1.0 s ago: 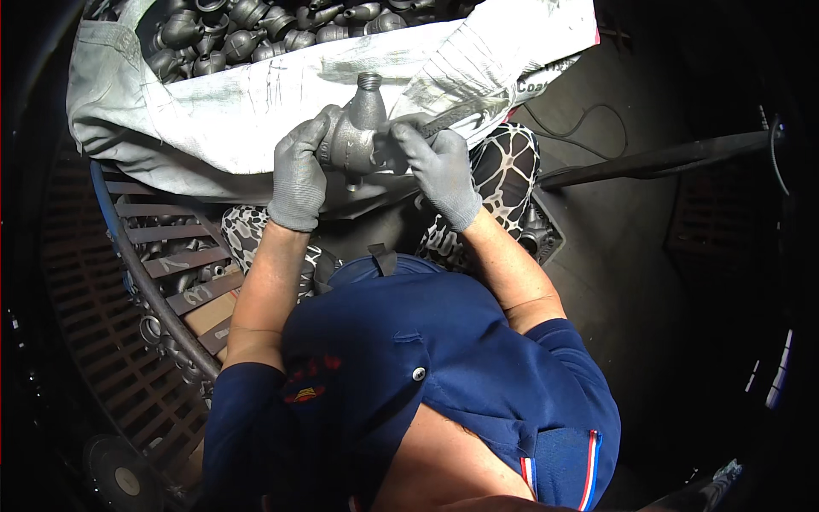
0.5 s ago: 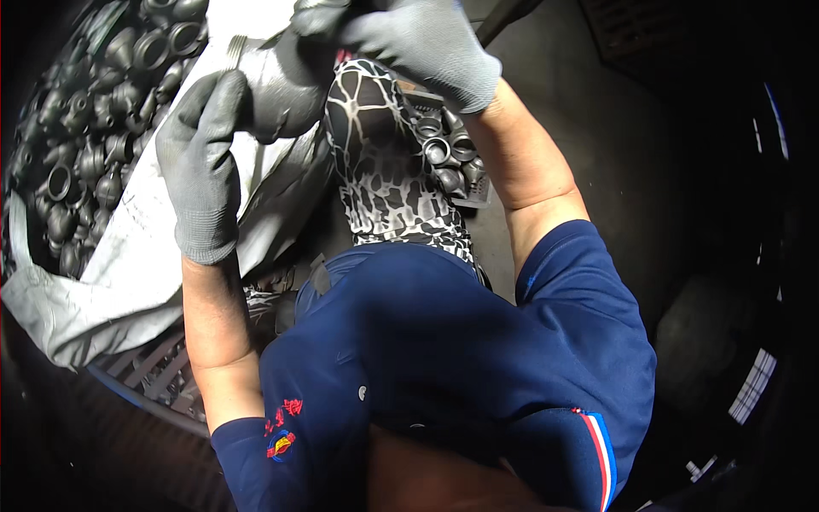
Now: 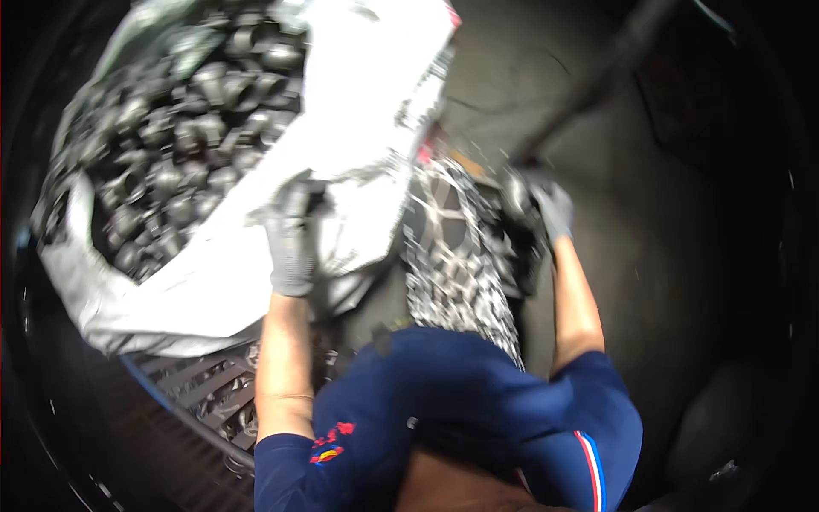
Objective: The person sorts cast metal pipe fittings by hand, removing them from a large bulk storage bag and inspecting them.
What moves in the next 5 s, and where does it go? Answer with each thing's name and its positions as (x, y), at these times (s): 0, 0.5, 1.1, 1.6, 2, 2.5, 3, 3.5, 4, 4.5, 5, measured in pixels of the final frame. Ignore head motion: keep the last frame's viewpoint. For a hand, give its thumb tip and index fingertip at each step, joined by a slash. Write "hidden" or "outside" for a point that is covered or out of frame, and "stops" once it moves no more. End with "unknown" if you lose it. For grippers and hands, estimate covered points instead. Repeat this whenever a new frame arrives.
thin flat metal file: (500, 157) (543, 140) (396, 171) (397, 166) (389, 166) (390, 166) (312, 119) (368, 106) (396, 112) (402, 108) (396, 117)
worn rectangular metal plate: (196, 49) (196, 49) (191, 47) (221, 42) (254, 6) (263, 13) (231, 131) (289, 94) (309, 84) (316, 86) (317, 89)
left hand: (314, 195)/(315, 176) (201, 116)/(212, 106) (194, 66)/(198, 61) (199, 79)/(204, 70) (221, 30)/(231, 19) (234, 47)/(242, 39) (203, 201)/(215, 183) (217, 96)/(207, 83) (224, 97)/(222, 79) (178, 125)/(169, 106) (224, 174)/(225, 161)
right hand: (535, 191)/(539, 189) (529, 155)/(515, 147) (390, 179)/(380, 173) (387, 178)/(377, 168) (382, 180)/(374, 169) (382, 179)/(373, 170) (301, 158)/(298, 158) (334, 140)/(337, 147) (347, 140)/(348, 141) (360, 139)/(356, 121) (360, 137)/(356, 116)

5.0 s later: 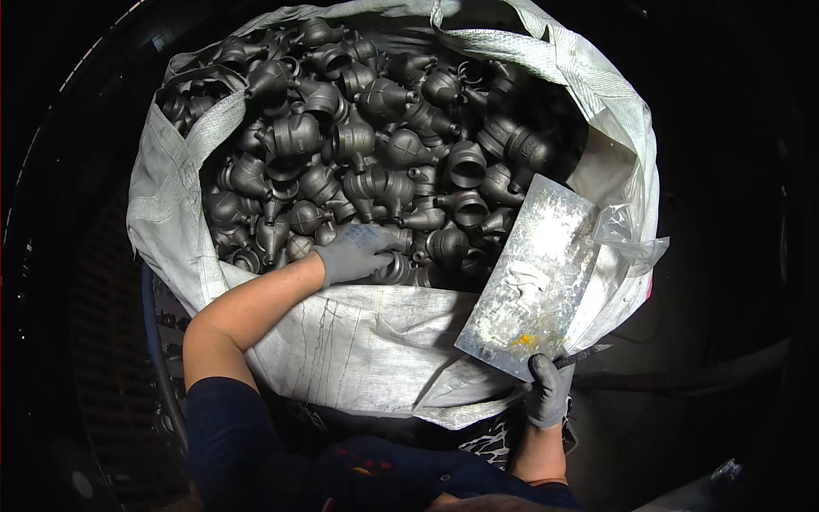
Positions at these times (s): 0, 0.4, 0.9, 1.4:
left hand: (386, 255)/(394, 243) (403, 144)/(415, 113) (391, 143)/(386, 108) (345, 129)/(349, 101)

